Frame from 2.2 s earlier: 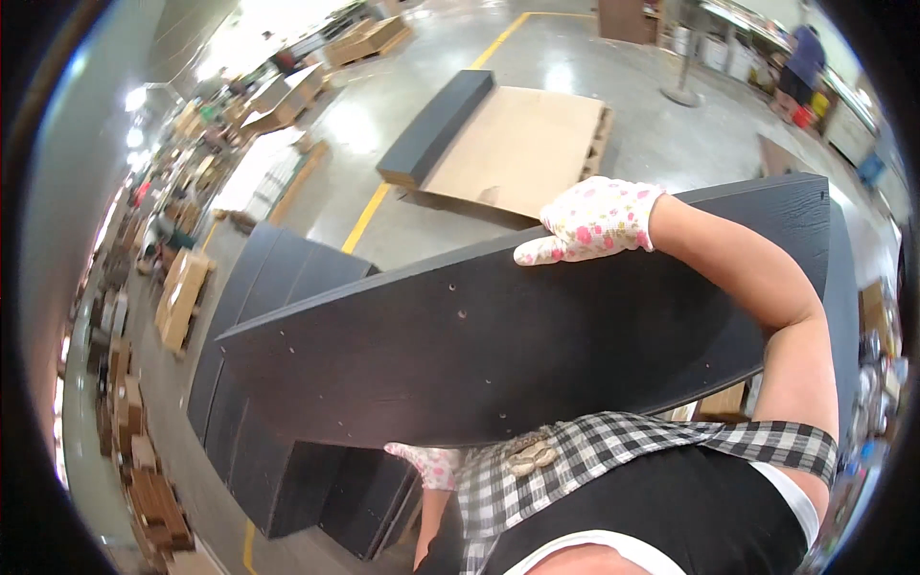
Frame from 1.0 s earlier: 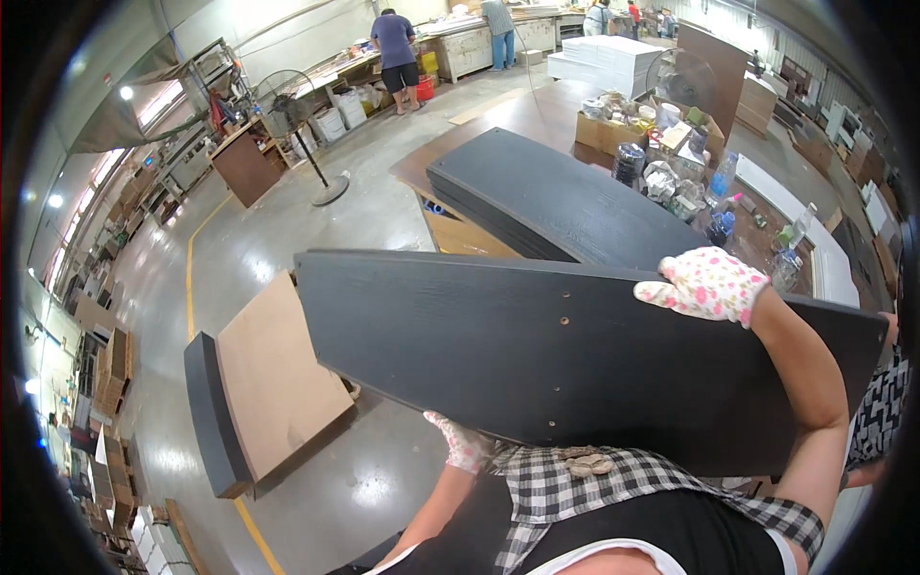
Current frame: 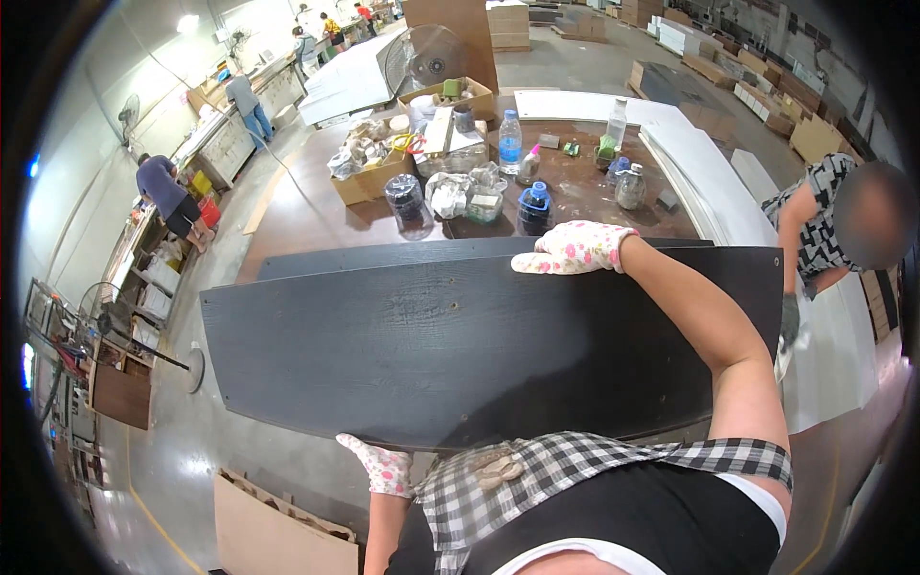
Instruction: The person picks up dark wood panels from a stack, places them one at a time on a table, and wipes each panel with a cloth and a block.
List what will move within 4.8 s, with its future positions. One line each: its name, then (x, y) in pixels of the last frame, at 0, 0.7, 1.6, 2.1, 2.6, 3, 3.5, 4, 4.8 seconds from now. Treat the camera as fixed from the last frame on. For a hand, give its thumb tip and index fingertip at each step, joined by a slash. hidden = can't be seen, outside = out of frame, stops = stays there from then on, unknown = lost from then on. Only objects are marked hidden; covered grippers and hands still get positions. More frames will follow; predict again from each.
dark wood panel: (496, 345) (436, 319) (225, 402) (248, 410) (258, 417) stops
left hand: (337, 433)/(367, 409) (325, 411)/(343, 401) (300, 394)/(291, 417) (314, 379)/(298, 405) (396, 481)/(399, 465) outside outside outside outside
right hand: (517, 268)/(556, 266) (509, 241)/(522, 244) (473, 231)/(494, 237) (484, 215)/(501, 213) (467, 183)/(465, 179) (302, 276)/(283, 264) outside outside outside

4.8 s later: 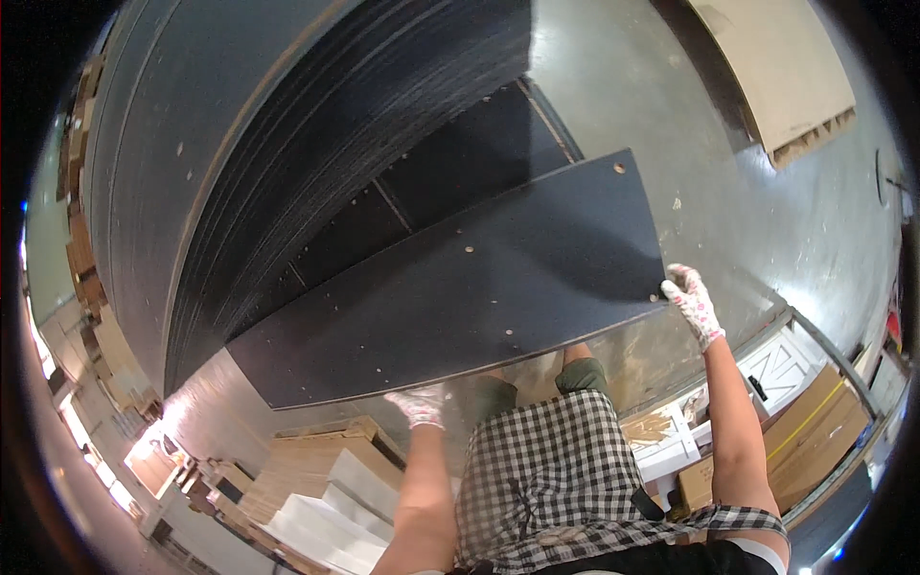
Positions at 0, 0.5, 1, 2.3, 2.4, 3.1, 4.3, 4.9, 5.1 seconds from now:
dark wood panel: (467, 292) (415, 324) (405, 342) outside outside hidden outside outside outside
left hand: (378, 381)/(400, 354) (363, 397)/(380, 376) (381, 404)/(396, 380) (218, 511)/(240, 453) (193, 510)/(212, 448) unknown
right hand: (663, 277)/(664, 267) (405, 251)/(408, 228) (399, 287)/(435, 250) unknown

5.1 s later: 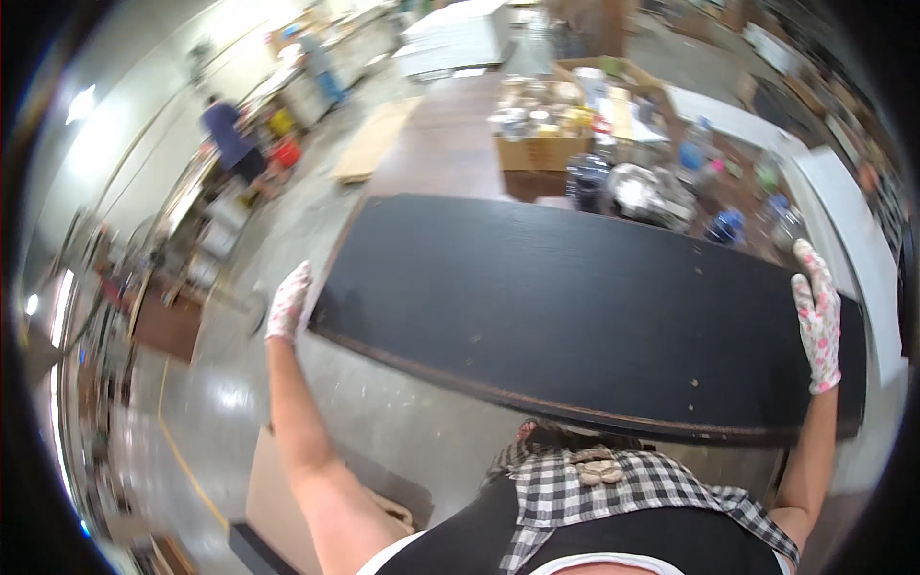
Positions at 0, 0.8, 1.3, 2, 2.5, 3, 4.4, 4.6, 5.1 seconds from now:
dark wood panel: (582, 309) (676, 334) (734, 307) (686, 319) (713, 311) stops
white cloth: (637, 191) (637, 191) (637, 191) (637, 191) (637, 191) (637, 191) (637, 191) (637, 191) (656, 189)
small sanding block: hidden hidden hidden hidden hidden hidden (698, 200) (693, 196) (674, 164)
left hand: (303, 273)/(309, 268) (384, 260)/(389, 277) (476, 159)/(463, 149) (787, 233)/(757, 241) (871, 349)/(873, 338) unknown

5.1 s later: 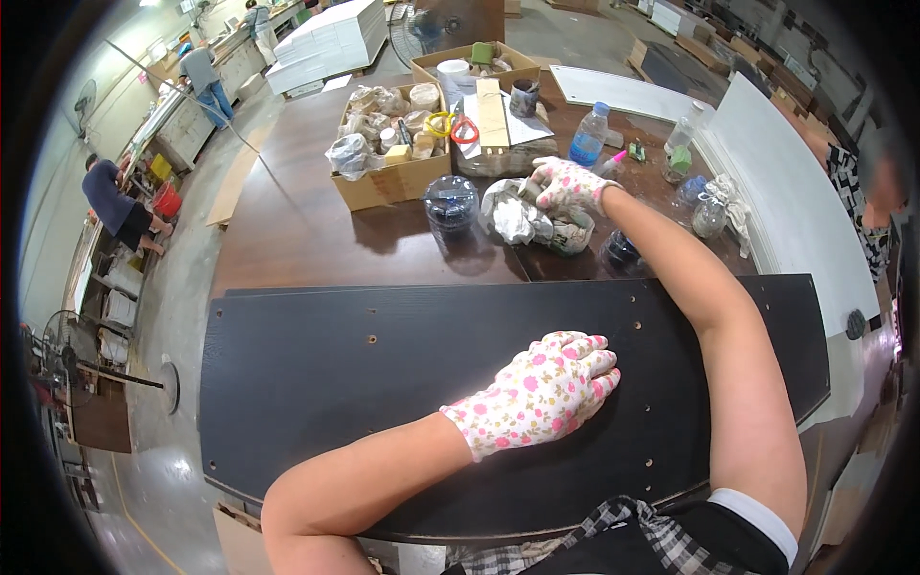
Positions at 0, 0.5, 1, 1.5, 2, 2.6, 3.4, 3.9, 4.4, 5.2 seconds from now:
white cloth: (516, 214) (532, 211) (622, 339) (628, 418) (177, 432) (259, 477) (262, 473) (271, 426) (297, 352) (298, 460)
small sanding block: (532, 190) (560, 142) (758, 227) (679, 270) (663, 247) (215, 473) (210, 352) (355, 228) (376, 222) (284, 259)
left hand: (594, 398)/(611, 374) (537, 286)/(503, 214) (546, 320)/(539, 264) (588, 439)/(610, 400) (157, 429)/(157, 414) (227, 478)/(230, 471) (233, 471)/(234, 462) (252, 446)/(257, 396) (284, 326)/(284, 287) (306, 453)/(312, 412)
right hand: (543, 207)/(536, 188) (571, 156)/(548, 132) (796, 242)/(732, 188) (706, 267)/(668, 242) (678, 256)/(653, 217) (224, 479)/(208, 468) (216, 359)/(215, 355) (358, 229)/(359, 200) (379, 224)/(386, 189) (281, 261)/(293, 246)

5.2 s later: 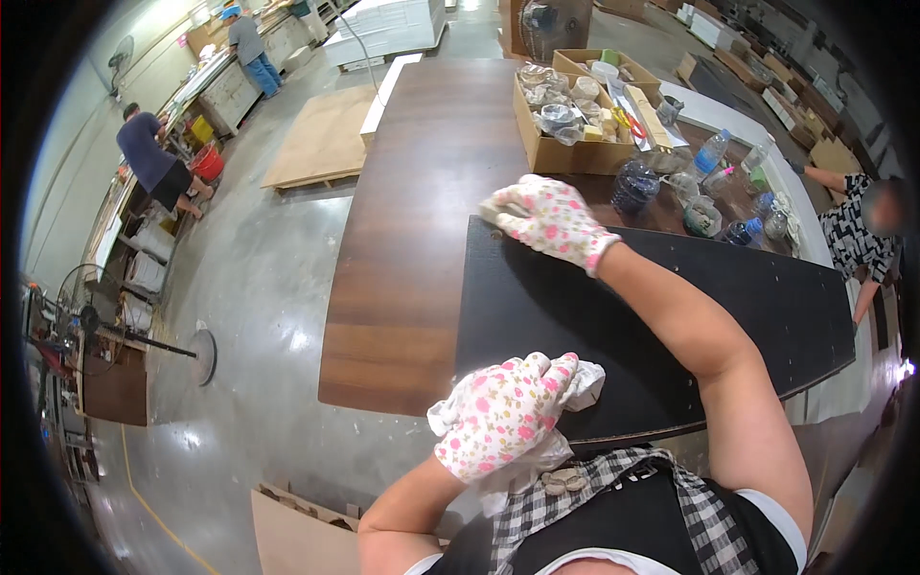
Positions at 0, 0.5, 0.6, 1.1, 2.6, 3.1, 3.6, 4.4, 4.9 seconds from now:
white cloth: (546, 410) (538, 405) (543, 408) (538, 418) (740, 331) (751, 331) (765, 328) (777, 330) (778, 333)
small sanding block: (496, 217) (564, 221) (658, 226) (722, 231) (790, 254) (806, 257) (839, 269) (794, 251) (828, 264)
left hand: (543, 403)/(570, 358) (536, 411)/(557, 364) (535, 411)/(558, 365) (531, 397)/(545, 370) (747, 318)/(747, 303) (756, 308)/(750, 303) (768, 304)/(763, 298) (783, 306)/(776, 300) (785, 316)/(778, 300)
right hand: (502, 219)/(505, 207) (579, 232)/(576, 223) (650, 225)/(649, 224) (706, 232)/(706, 235) (798, 258)/(793, 254) (816, 263)/(811, 262) (835, 266)/(835, 266) (799, 259)/(793, 255) (827, 263)/(828, 261)

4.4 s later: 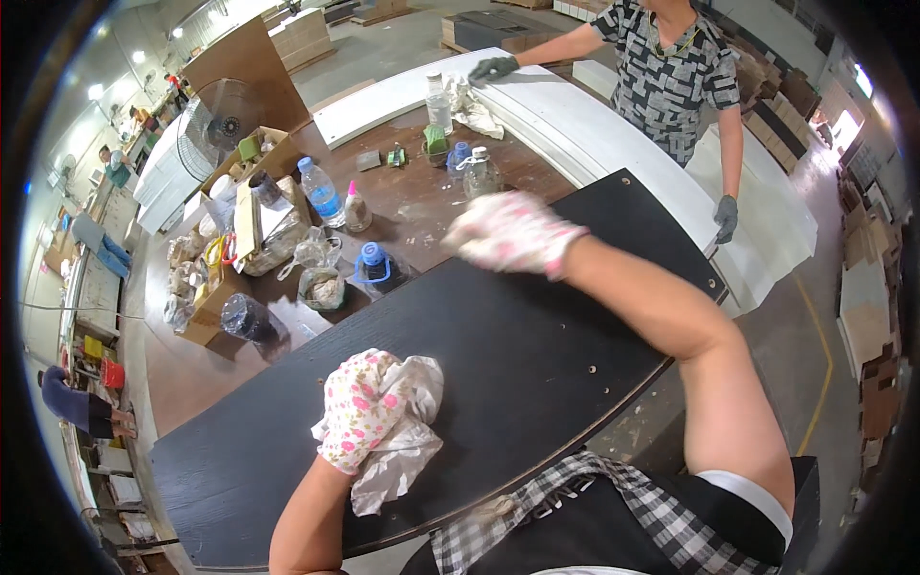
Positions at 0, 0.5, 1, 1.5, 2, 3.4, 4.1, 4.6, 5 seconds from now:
white cloth: (400, 428) (392, 438) (236, 530) (231, 538) (211, 496) (599, 216) (189, 438) (152, 453) (148, 456)
small sanding block: (456, 241) (603, 174) (243, 366) (151, 436) (339, 309) (697, 250) (671, 253) (649, 256) (643, 255)
left hand: (410, 380)/(402, 372) (402, 405)/(394, 378) (221, 492)/(220, 490) (211, 515)/(207, 505) (193, 459)/(195, 456) (598, 177)/(592, 179) (171, 415)/(168, 406) (143, 451)/(134, 432) (162, 445)/(158, 427)
right hand: (469, 248)/(468, 242) (596, 176)/(607, 166) (241, 373)/(254, 361) (152, 441)/(157, 434) (343, 317)/(349, 302) (698, 258)/(703, 230) (681, 249)/(683, 230) (657, 258)/(669, 228) (652, 258)/(661, 228)

